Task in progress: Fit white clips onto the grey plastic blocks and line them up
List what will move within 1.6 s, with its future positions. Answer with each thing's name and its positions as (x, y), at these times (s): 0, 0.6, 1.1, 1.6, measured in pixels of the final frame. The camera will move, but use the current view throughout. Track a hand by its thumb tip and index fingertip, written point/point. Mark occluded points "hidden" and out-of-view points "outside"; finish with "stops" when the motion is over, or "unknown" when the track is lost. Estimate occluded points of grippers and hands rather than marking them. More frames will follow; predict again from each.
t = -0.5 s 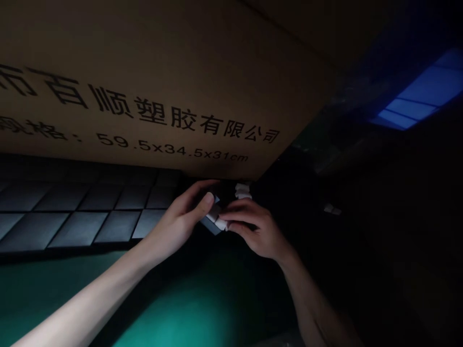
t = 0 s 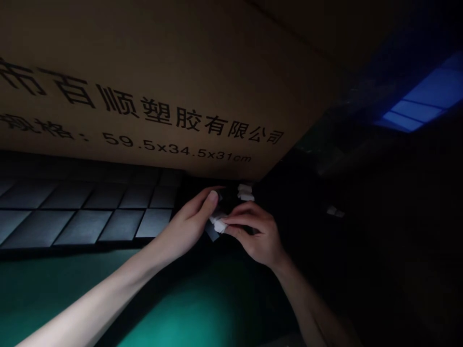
small white clip: (220, 226) (215, 233) stops
left hand: (220, 191)/(229, 188) (225, 198)/(232, 198) (226, 199)/(225, 218) (223, 199)/(224, 208)
right hand: (226, 228)/(222, 223) (224, 239)/(213, 237) (231, 235)/(215, 245) (224, 240)/(209, 240)

